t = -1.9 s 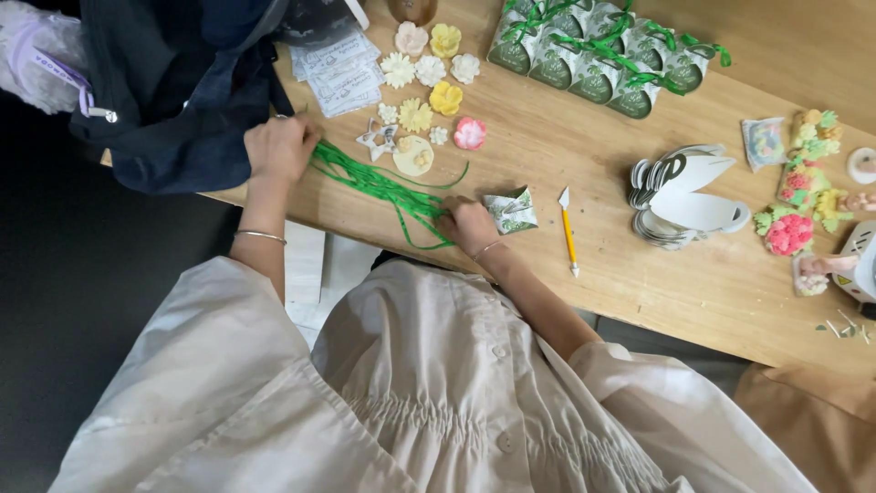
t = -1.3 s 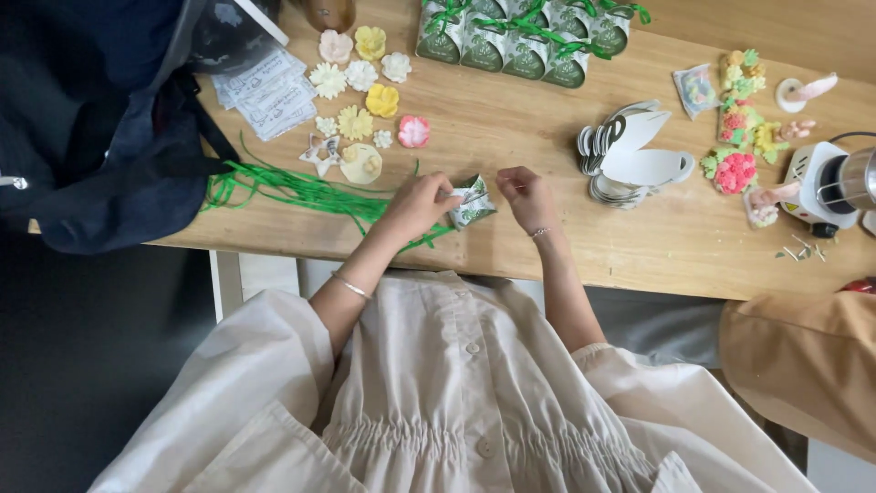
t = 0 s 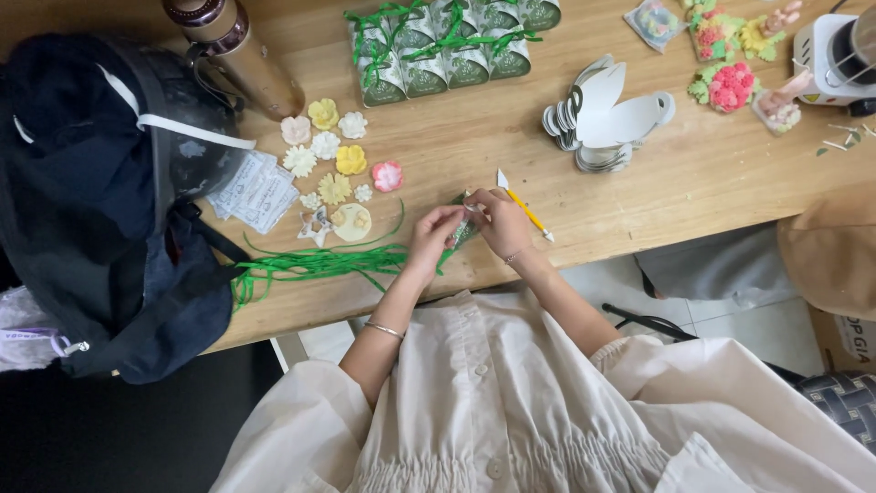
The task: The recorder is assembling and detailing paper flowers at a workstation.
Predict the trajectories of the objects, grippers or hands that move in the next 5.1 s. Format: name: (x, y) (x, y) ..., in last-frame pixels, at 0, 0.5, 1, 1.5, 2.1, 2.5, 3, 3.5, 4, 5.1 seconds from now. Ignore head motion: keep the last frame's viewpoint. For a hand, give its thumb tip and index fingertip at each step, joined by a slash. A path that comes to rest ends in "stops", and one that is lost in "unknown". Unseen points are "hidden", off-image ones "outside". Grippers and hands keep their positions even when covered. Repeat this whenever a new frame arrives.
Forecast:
green and white paper gift box: (464, 226) (470, 219) (464, 220) (451, 228) (448, 228) (440, 234) (451, 228) stops
clear plastic bag with printed label: hidden hidden hidden hidden hidden (467, 216) (449, 197) (459, 219) (451, 229) (432, 204)
white layered flower: hidden hidden hidden hidden hidden hidden (449, 198) (460, 225) (451, 235) (427, 209)
left hand: (459, 214)/(463, 212) (462, 220)/(460, 220) (463, 220)/(458, 216) (438, 211)/(437, 217) (423, 243)/(445, 203) (421, 243)/(426, 196) (445, 205)/(449, 199) (445, 226)/(456, 211) (442, 224)/(445, 210) (412, 202)/(411, 193)
right hand: (467, 216)/(469, 204) (496, 201)/(502, 197) (472, 208)/(483, 207) (479, 203)/(468, 208) (463, 237)/(453, 200) (462, 240)/(467, 200) (450, 223)/(469, 178) (485, 204)/(462, 192) (467, 221)/(454, 212) (499, 192)/(483, 190)

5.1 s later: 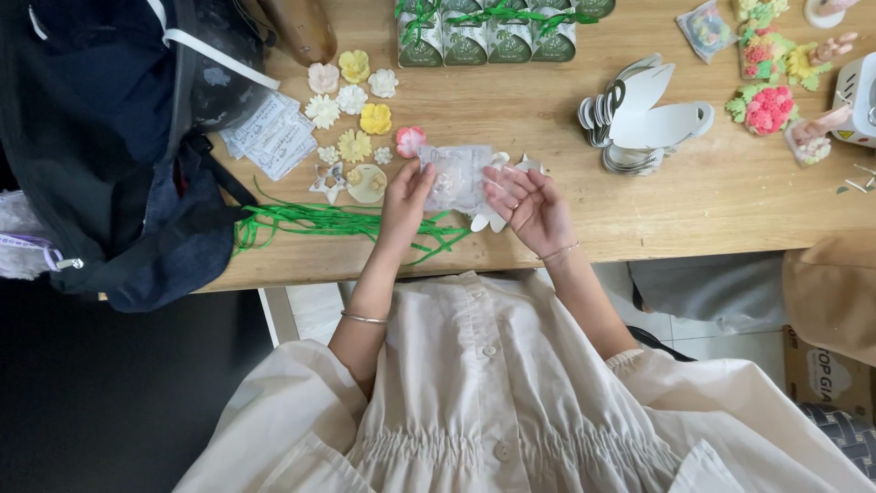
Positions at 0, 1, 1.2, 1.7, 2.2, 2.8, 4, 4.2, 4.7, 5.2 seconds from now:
clear plastic bag with printed label: (456, 178) (483, 178) (484, 178) (437, 160) (454, 169) (485, 121) (490, 207) (497, 203) (503, 202) (487, 206)
white layered flower: (450, 182) (482, 189) (484, 190) (504, 172) (520, 143) (475, 151) (451, 184) (458, 183) (465, 182) (457, 182)
yellow craft tool with white tips: (549, 201) (549, 201) (549, 201) (549, 201) (549, 201) (549, 201) (549, 201) (569, 185) (624, 140) (551, 207)
left hand: (436, 173)/(435, 164) (470, 168)/(461, 150) (468, 168)/(461, 151) (406, 148)/(407, 138) (433, 162)/(445, 139) (493, 180)/(466, 123) (479, 195)/(464, 165) (484, 199)/(471, 159) (483, 201)/(480, 156) (487, 192)/(474, 154)
right hand: (527, 176)/(510, 172) (498, 189)/(483, 171) (501, 188)/(483, 173) (519, 179)/(510, 156) (528, 161)/(532, 120) (497, 176)/(505, 141) (550, 188)/(558, 172) (546, 199)/(552, 190) (618, 157)/(619, 132) (538, 173)/(540, 166)

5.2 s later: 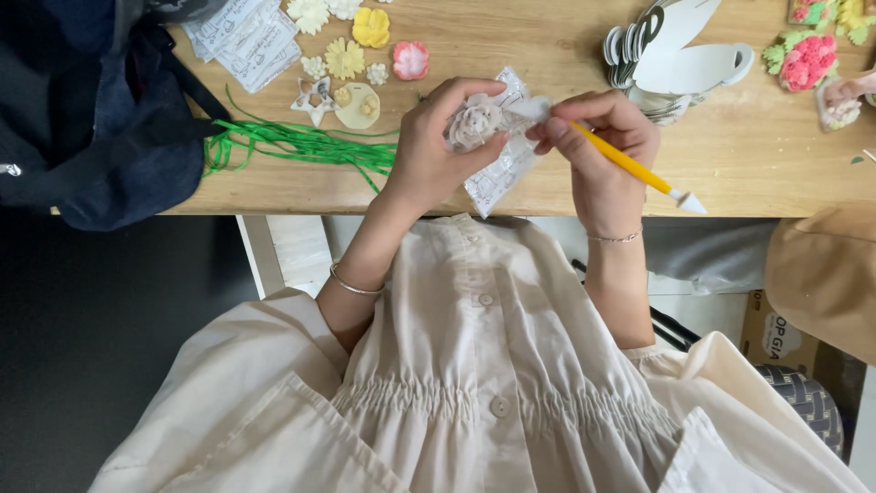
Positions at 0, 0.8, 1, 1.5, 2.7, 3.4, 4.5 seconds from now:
clear plastic bag with printed label: (504, 153) (496, 156) (499, 154) (495, 149) (512, 109) (515, 106) (519, 104)
yellow craft tool with white tips: (616, 156) (573, 169) (601, 148) (576, 174) (544, 191) (541, 193) (552, 190)
right hand: (568, 120)/(571, 112) (512, 138)/(520, 121) (521, 130)/(527, 116) (510, 138)/(522, 135) (500, 144)/(508, 140) stops

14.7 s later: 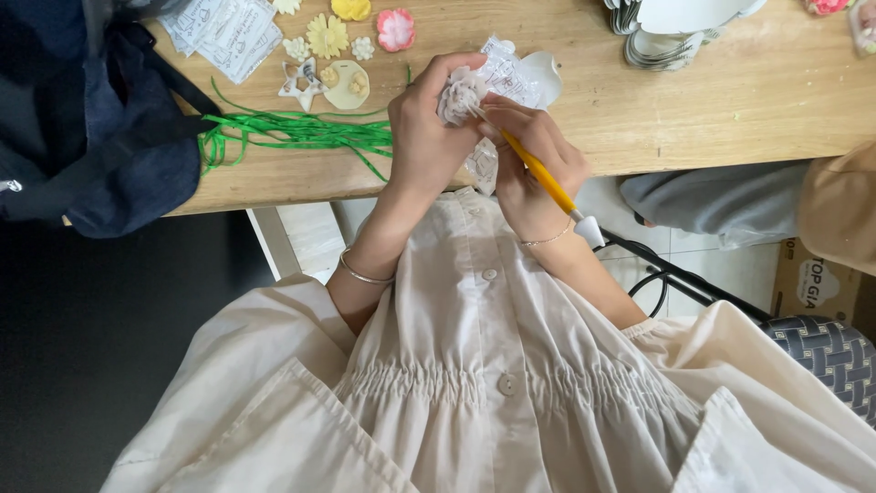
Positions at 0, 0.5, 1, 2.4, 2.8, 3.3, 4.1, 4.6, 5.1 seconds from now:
clear plastic bag with printed label: (504, 82) (494, 133) (491, 134) (508, 92) (515, 89) (509, 85) (518, 88) (517, 89) (502, 111)
yellow craft tool with white tips: (538, 170) (551, 159) (540, 165) (537, 172) (543, 178) (545, 184) (547, 186) (546, 185) (585, 164)
left hand: (482, 111)/(476, 59) (492, 116)/(483, 71) (493, 116)/(482, 73) (499, 118)/(488, 74) (500, 112)/(489, 67) (488, 108)/(488, 60) (496, 117)/(494, 66) (496, 120)/(492, 65) (493, 99)/(482, 54)
right hand: (493, 123)/(495, 118) (491, 122)/(500, 115) (492, 124)/(496, 116) (510, 130)/(500, 113) (519, 131)/(507, 114) (508, 128)/(502, 116) (506, 125)/(505, 117) (507, 127)/(503, 117) (515, 118)/(531, 108)

